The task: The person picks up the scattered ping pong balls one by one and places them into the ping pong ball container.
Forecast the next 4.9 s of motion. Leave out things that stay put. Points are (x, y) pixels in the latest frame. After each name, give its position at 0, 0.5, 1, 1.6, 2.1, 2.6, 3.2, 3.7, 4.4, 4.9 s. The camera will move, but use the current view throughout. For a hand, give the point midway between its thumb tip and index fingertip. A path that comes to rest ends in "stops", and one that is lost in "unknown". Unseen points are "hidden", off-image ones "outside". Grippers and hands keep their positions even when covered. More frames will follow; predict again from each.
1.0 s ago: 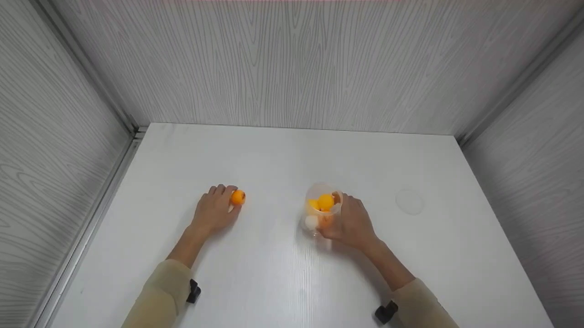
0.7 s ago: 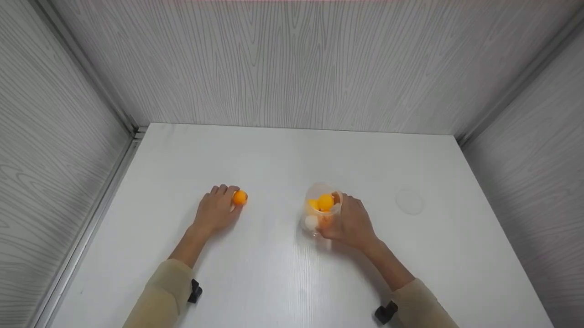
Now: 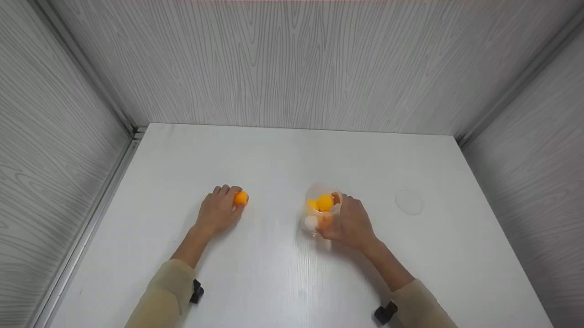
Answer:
orange ping pong ball: (241, 198) (242, 198) (245, 198) (257, 195) (267, 195) (274, 195) (283, 192) (292, 190) (303, 188) (310, 189)
left hand: (239, 194) (239, 194) (243, 194) (253, 192) (264, 192) (271, 191) (280, 189) (289, 186) (300, 185) (307, 186)

